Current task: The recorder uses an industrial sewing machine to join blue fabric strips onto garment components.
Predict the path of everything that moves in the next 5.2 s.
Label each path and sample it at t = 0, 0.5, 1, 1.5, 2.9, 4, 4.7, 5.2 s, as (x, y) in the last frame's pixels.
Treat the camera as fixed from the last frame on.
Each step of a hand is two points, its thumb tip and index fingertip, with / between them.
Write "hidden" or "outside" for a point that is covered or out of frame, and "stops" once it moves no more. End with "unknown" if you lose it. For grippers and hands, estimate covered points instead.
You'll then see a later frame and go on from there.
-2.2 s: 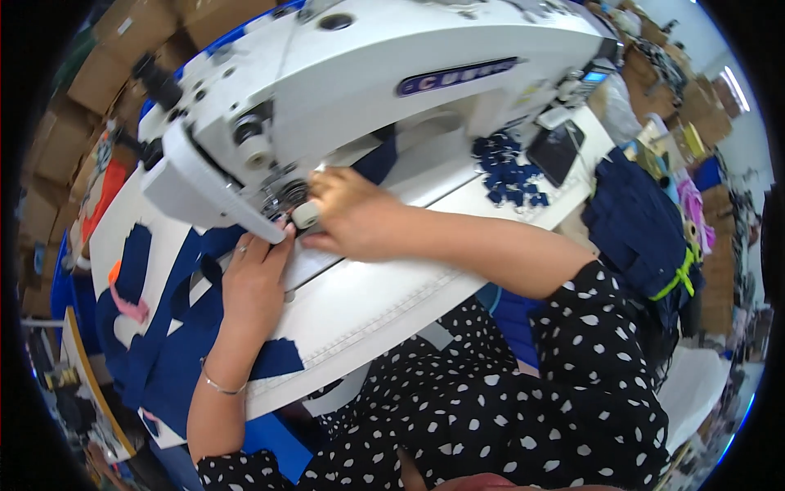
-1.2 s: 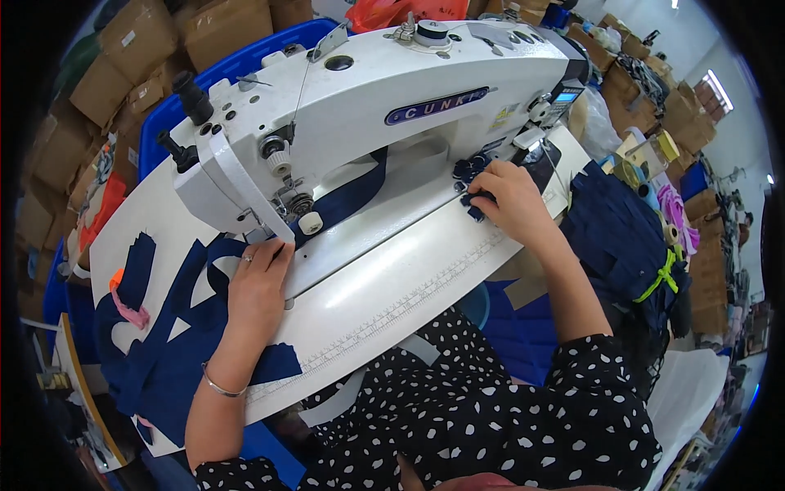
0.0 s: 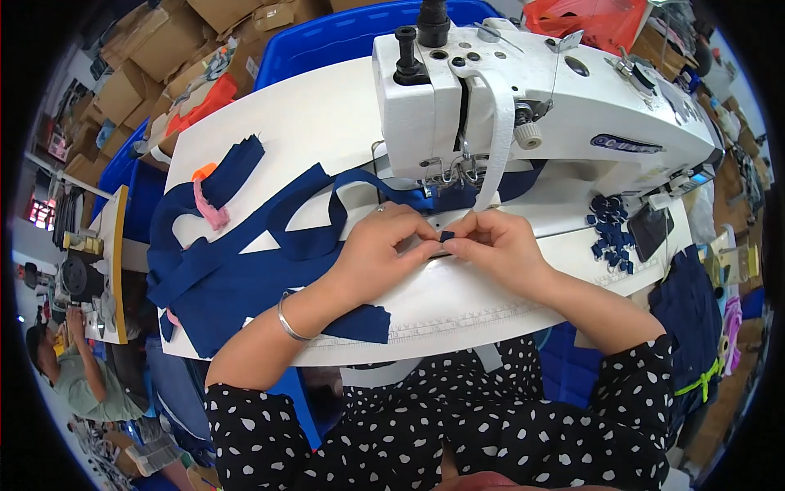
small navy fabric tab: (446, 237) (442, 200) (436, 204) (433, 203) (432, 202) (432, 196) hidden hidden
navy strip with grey backing: (518, 183) (518, 183) (518, 183) hidden hidden (527, 169) stops
left hand: (433, 251)/(431, 238) (420, 222)/(424, 206) (420, 219)/(420, 207) (419, 202)/(414, 196) (411, 225)/(421, 216) (409, 219)/(421, 204) (408, 220)/(419, 207) (396, 214)/(416, 198)
right hand: (448, 248)/(450, 235) (461, 214)/(457, 203) (454, 210)/(447, 207) (465, 219)/(449, 209) (463, 214)/(451, 208) (466, 210)/(449, 198) (471, 182)/(470, 181) (460, 206)/(467, 204)

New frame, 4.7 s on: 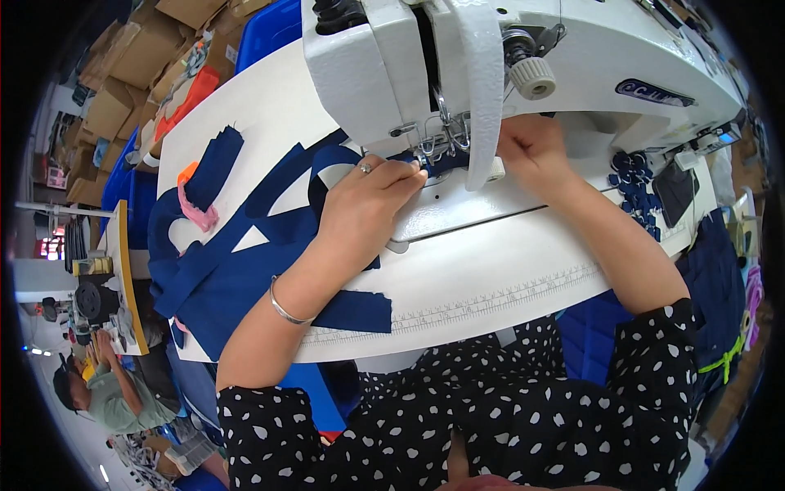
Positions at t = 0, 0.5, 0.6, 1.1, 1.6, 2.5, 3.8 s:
grey fabric strip: (392, 363) (392, 363) (392, 363) (392, 363) (392, 363) (425, 348) (523, 176)
navy strip with grey backing: (540, 118) (539, 123) (543, 122) hidden hidden (497, 115) (497, 115)
left hand: (405, 192)/(417, 176) (392, 186)/(413, 166) (391, 186)/(415, 163) (402, 183)/(422, 162) (413, 176)/(414, 168) (412, 375)/(413, 368) (500, 358)/(514, 327)
right hand: (473, 143)/(473, 142) (464, 171)/(472, 167) (466, 170)/(470, 166) (468, 169)/(456, 155) (486, 143)/(481, 122) (466, 377)/(440, 377) (529, 232)/(530, 136)

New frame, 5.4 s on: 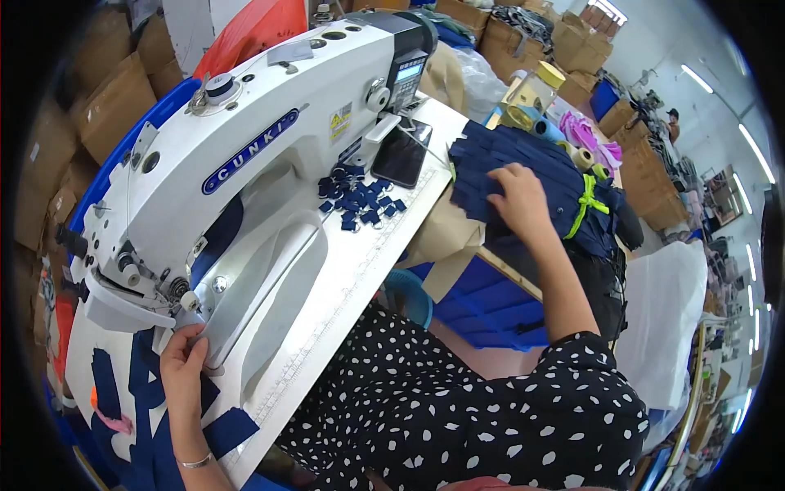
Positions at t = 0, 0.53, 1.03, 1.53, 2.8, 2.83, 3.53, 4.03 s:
grey fabric strip: (300, 233) (295, 240) (291, 235) (287, 233) (279, 223) (278, 223) (269, 232) (229, 255)
dark navy fabric strip: (515, 184) (507, 177) (250, 297) (250, 294) (280, 262) (280, 262) (281, 265) (256, 285)
left hand: (204, 342)/(203, 328) (205, 350)/(203, 340) (217, 332)/(216, 321) (223, 340)/(219, 323) (209, 348)/(215, 334) (212, 351)/(217, 337) (210, 360)/(213, 336) (222, 477)/(216, 457)
right hand: (490, 198)/(489, 180) (500, 165)/(500, 161) (236, 325)/(233, 308) (233, 318)/(237, 305) (247, 299)/(227, 313) (247, 299)/(227, 313) (249, 301)/(225, 312) (240, 305)/(219, 309)

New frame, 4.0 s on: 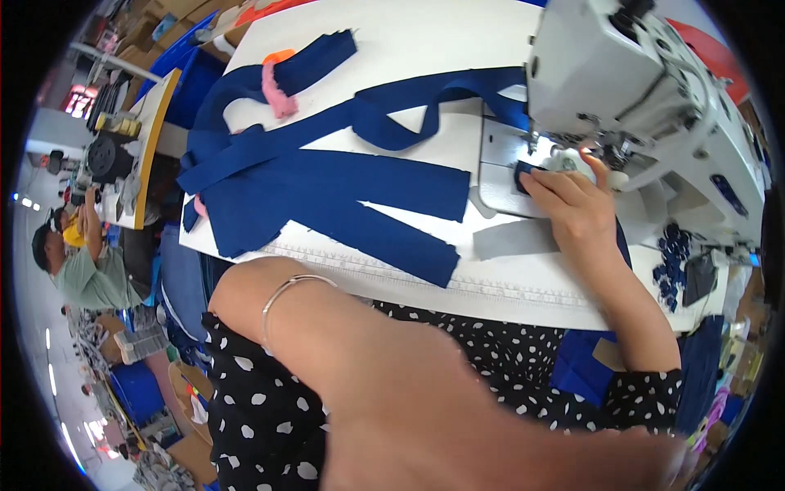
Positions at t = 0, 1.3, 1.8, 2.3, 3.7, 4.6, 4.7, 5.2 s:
grey fabric strip: (644, 211) (644, 211) (644, 211) (644, 211) (649, 197) (646, 194) (648, 195) (643, 200)
long blue fabric strap: hidden (343, 128) (341, 118) (276, 108) (325, 187) (329, 184) stops
left hand: (486, 385)/(521, 363) (358, 118)/(358, 106) (349, 110)/(348, 106) (326, 84)/(325, 77) (484, 188)/(500, 182) (498, 206)/(502, 183) (500, 203)/(501, 186) (485, 192)/(497, 184)
right hand: (548, 199)/(533, 178) (538, 202)/(517, 180) (535, 200)/(516, 181) (538, 200)/(519, 178) (522, 205)/(521, 191) (511, 204)/(527, 193) (512, 203)/(527, 193) (526, 203)/(517, 189)

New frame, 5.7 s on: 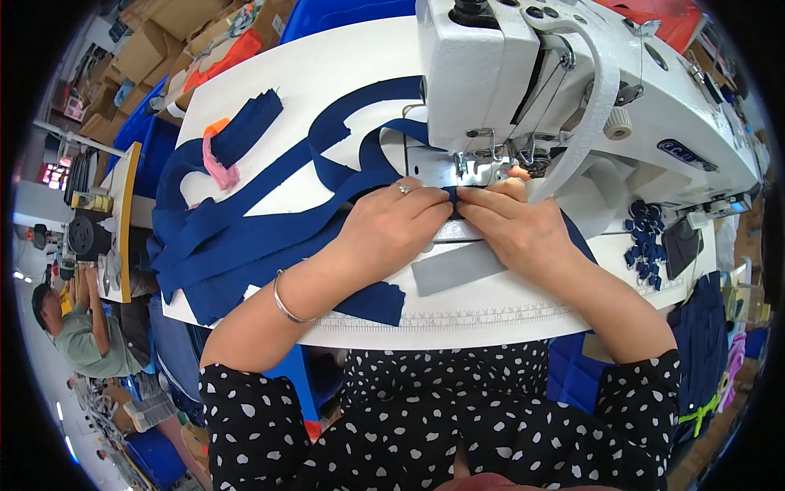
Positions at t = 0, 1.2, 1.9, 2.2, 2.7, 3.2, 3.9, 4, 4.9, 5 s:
grey fabric strip: (597, 191) (597, 192) (605, 178) (608, 176) (596, 210) (599, 180) (602, 186) (602, 184) (610, 182) (610, 182)
dark navy fabric strip: (574, 234) (565, 227) (557, 232) (564, 231) (573, 229) (523, 240) (563, 209) (566, 209) (580, 200) (578, 191)
long blue fabric strap: (280, 239) (282, 229) (283, 223) (286, 218) (280, 219) stops
left hand: (432, 219)/(441, 207) (436, 209)/(460, 187) (431, 204)/(456, 176) (431, 197)/(453, 169) (455, 255)/(451, 233) (455, 245)/(457, 244) (452, 235)/(453, 214) (449, 233)/(448, 211) (465, 204)/(457, 190) (466, 204)/(462, 185)
right hand: (482, 222)/(467, 210) (514, 203)/(479, 191) (500, 192)/(475, 179) (514, 189)/(488, 173) (600, 285)/(596, 251) (550, 235)/(549, 224) (483, 238)/(475, 208) (484, 237)/(478, 211) (502, 210)/(484, 193) (502, 210)/(483, 199)

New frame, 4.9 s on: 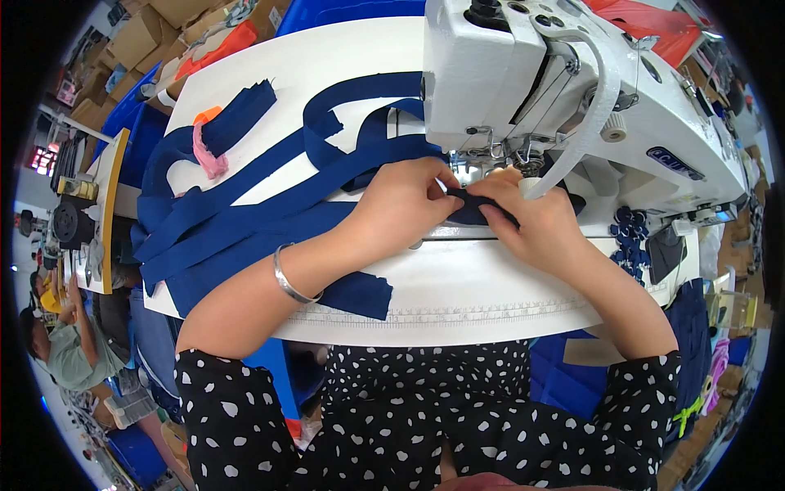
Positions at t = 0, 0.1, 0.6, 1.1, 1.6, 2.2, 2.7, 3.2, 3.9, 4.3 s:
long blue fabric strap: (270, 209) (270, 209) (270, 209) (251, 217) (285, 181) (267, 182) (274, 178) (276, 172) (267, 185) (257, 186)
left hand: (456, 202)/(448, 188) (456, 202)/(453, 183) (403, 220)/(428, 205) (184, 269)/(175, 250) (262, 196)/(276, 162) (428, 246)/(452, 220) (428, 219)/(436, 209) (426, 224)/(440, 215) (432, 202)/(429, 191) (432, 224)/(442, 212)
right hand: (492, 209)/(475, 192) (492, 209)/(474, 198) (482, 226)/(462, 214) (483, 216)/(464, 208) (481, 218)/(463, 209) (472, 228)/(459, 213) (459, 231)/(460, 211) (457, 231)/(459, 211) (465, 226)/(461, 209) (469, 226)/(463, 216)

